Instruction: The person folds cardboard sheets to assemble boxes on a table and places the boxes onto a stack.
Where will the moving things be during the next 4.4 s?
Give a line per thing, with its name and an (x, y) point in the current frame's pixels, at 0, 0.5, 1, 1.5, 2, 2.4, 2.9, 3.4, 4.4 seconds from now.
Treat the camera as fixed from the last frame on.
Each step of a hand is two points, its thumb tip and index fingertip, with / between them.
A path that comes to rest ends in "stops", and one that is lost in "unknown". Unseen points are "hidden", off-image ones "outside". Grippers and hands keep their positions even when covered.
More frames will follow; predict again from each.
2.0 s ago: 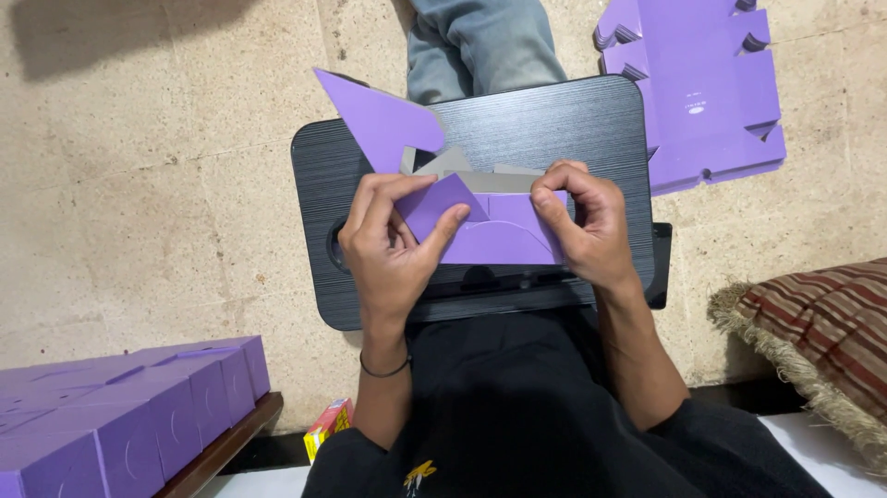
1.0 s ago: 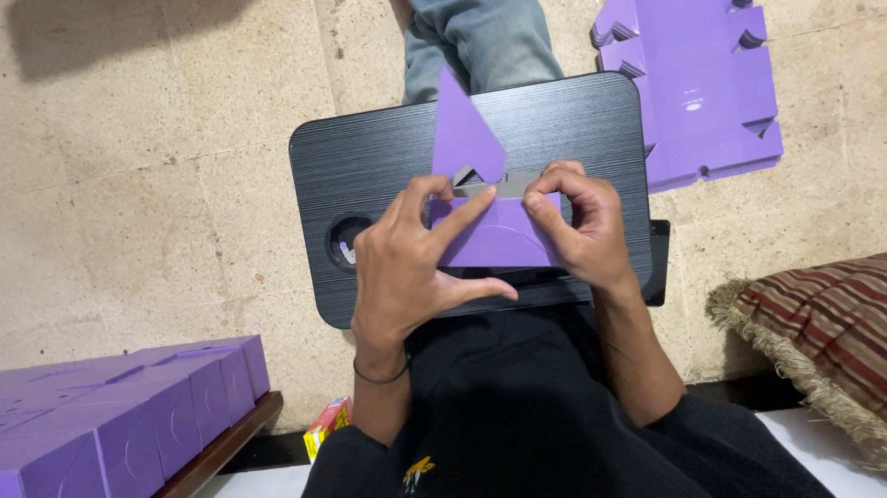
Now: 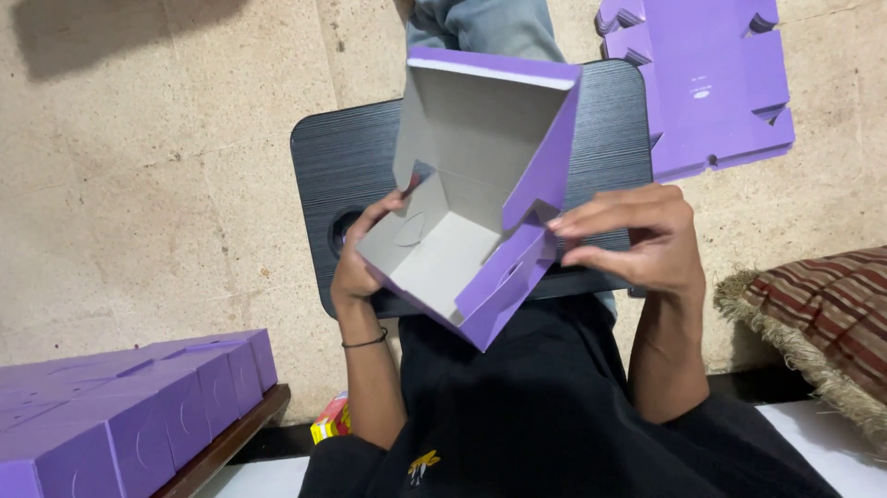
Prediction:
purple cardboard box: (468, 214) (496, 225) (524, 183) (505, 214) (506, 217) (506, 217) (502, 215) (500, 215) (494, 213)
left hand: (410, 268)/(399, 208) (439, 270)/(431, 194) (431, 242)/(396, 156) (481, 217)/(485, 205) (483, 229)/(483, 208) (485, 225)/(485, 206) (487, 221)/(487, 203) (483, 207)/(480, 202) (492, 220)/(457, 182)
right hand: (556, 254)/(563, 233) (536, 260)/(521, 244) (529, 196)/(526, 183) (502, 233)/(506, 190) (512, 221)/(528, 178) (512, 217)/(521, 174) (524, 197)/(510, 177) (506, 207)/(501, 204) (514, 212)/(502, 206)

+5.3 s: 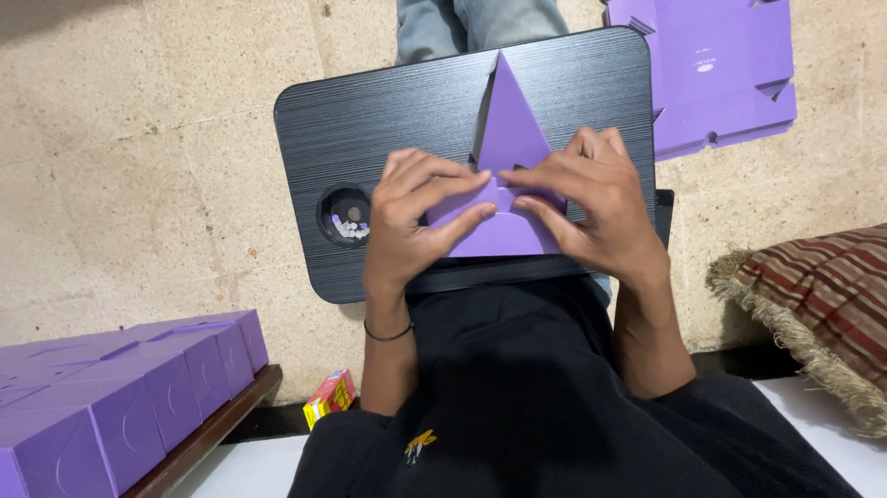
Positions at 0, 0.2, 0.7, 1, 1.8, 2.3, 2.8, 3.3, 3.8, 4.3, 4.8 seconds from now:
purple cardboard box: (499, 196) (501, 195) (466, 136) (483, 111) (485, 111) (484, 113) (488, 117) stops
left hand: (496, 205)/(490, 180) (503, 211)/(501, 194) (418, 153)/(415, 147) (431, 160)/(409, 161) (413, 94)/(397, 47) (412, 95)/(400, 49) (413, 94)/(403, 49) (413, 93)/(402, 46) (413, 93)/(403, 47) (426, 114)/(414, 68) (426, 113)/(416, 69)
right hand: (514, 194)/(506, 182) (518, 193)/(513, 169) (551, 143)/(538, 156) (555, 124)/(549, 123) (571, 56)/(571, 4) (581, 61)/(574, 17) (576, 67)/(569, 23) (575, 70)/(570, 26) (573, 73)/(565, 28) (560, 111)/(561, 75) (563, 104)/(563, 68)

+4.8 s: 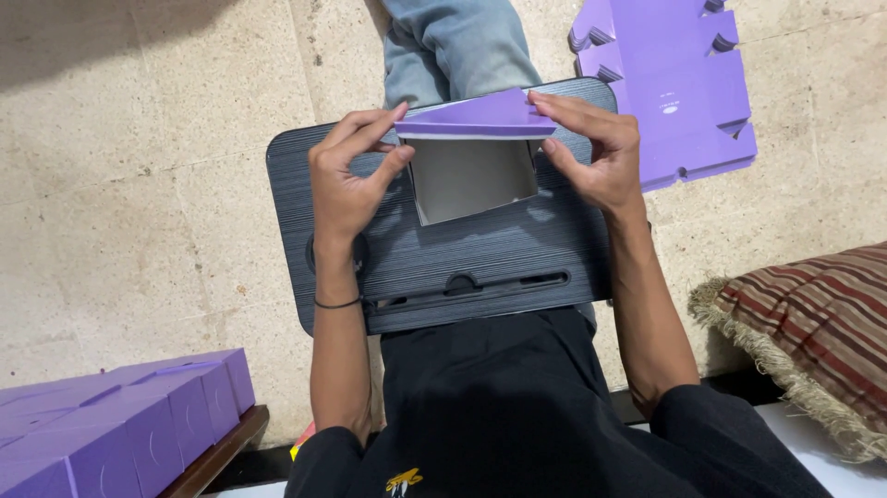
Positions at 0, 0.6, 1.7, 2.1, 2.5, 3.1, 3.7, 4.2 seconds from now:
left hand: (412, 147)/(402, 108) (428, 167)/(411, 130) (426, 227)/(419, 206) (430, 213)/(426, 204) (427, 206)/(425, 199) (429, 207)/(426, 202) (430, 207)/(427, 203) (444, 218)/(397, 156)
right hand: (538, 138)/(536, 106) (536, 143)/(536, 113) (555, 181)/(561, 160) (541, 168)/(546, 159) (540, 160)/(551, 151) (537, 162)/(552, 157) (532, 167)/(547, 151) (534, 149)/(529, 117)

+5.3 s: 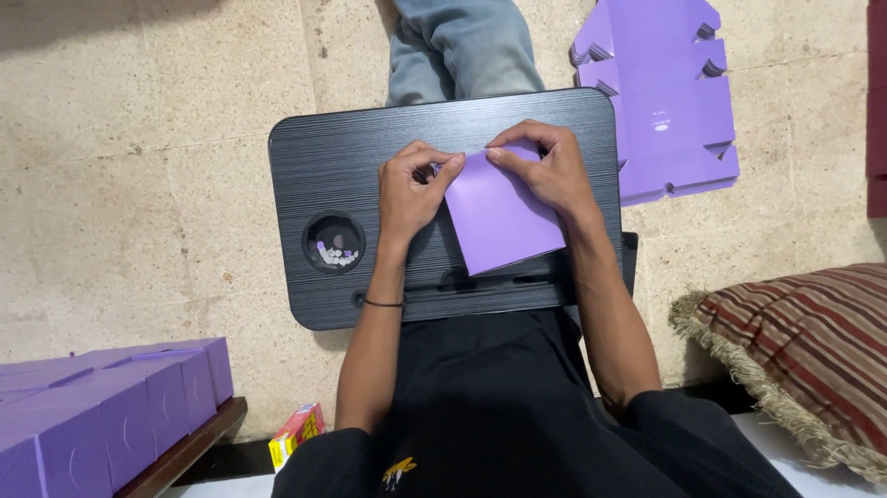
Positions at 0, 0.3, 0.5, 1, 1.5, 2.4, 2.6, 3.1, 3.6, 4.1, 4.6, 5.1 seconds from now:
purple cardboard box: (502, 210) (501, 210) (503, 210) (490, 185) (473, 220) (471, 217) (474, 217) (475, 213) (475, 211) (476, 212) (448, 189) (472, 205)
left hand: (462, 161)/(460, 154) (471, 161)/(467, 149) (480, 159)/(478, 149) (438, 173)/(429, 176) (476, 167)/(475, 166) (477, 166)/(476, 164) (478, 164)/(477, 162) (479, 161)/(475, 159) (479, 158)/(476, 157) (473, 156)/(470, 156) (392, 168)/(388, 178) (461, 143)/(459, 130)
right hand: (487, 155)/(488, 143) (485, 157)/(484, 143) (485, 157)/(484, 145) (517, 166)/(520, 127) (488, 168)/(487, 158) (487, 164)/(486, 155) (489, 162)/(490, 154) (489, 159)/(487, 152) (490, 157)/(487, 151) (495, 153)/(493, 137) (496, 163)/(499, 135) (494, 145)/(495, 129)

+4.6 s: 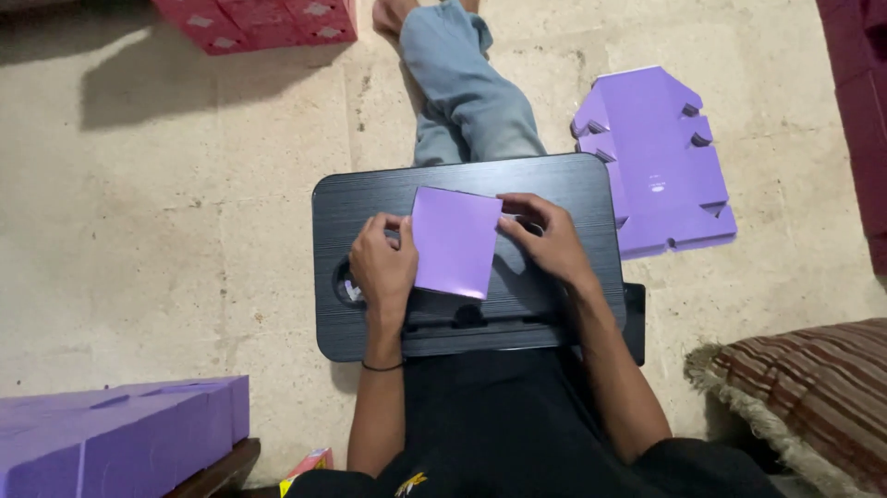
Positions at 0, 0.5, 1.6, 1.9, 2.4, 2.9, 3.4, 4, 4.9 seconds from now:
purple cardboard box: (455, 242) (476, 256) (475, 276) (463, 276) (489, 272) (488, 272) (486, 272) (479, 267) (480, 211)
left hand: (407, 223)/(403, 232) (465, 202)/(464, 192) (434, 198)/(430, 205) (461, 216)/(463, 196) (476, 228)/(474, 225) (474, 226)/(470, 229) (441, 230)/(440, 225) (514, 330)/(506, 230) (444, 291)/(504, 244)
right hand: (496, 219)/(499, 197) (495, 205)/(495, 192) (495, 230)/(500, 211) (483, 244)/(478, 229) (478, 222)/(475, 220) (482, 228)/(481, 227) (516, 223)/(514, 215) (513, 215)/(512, 215) (536, 251)/(551, 222)

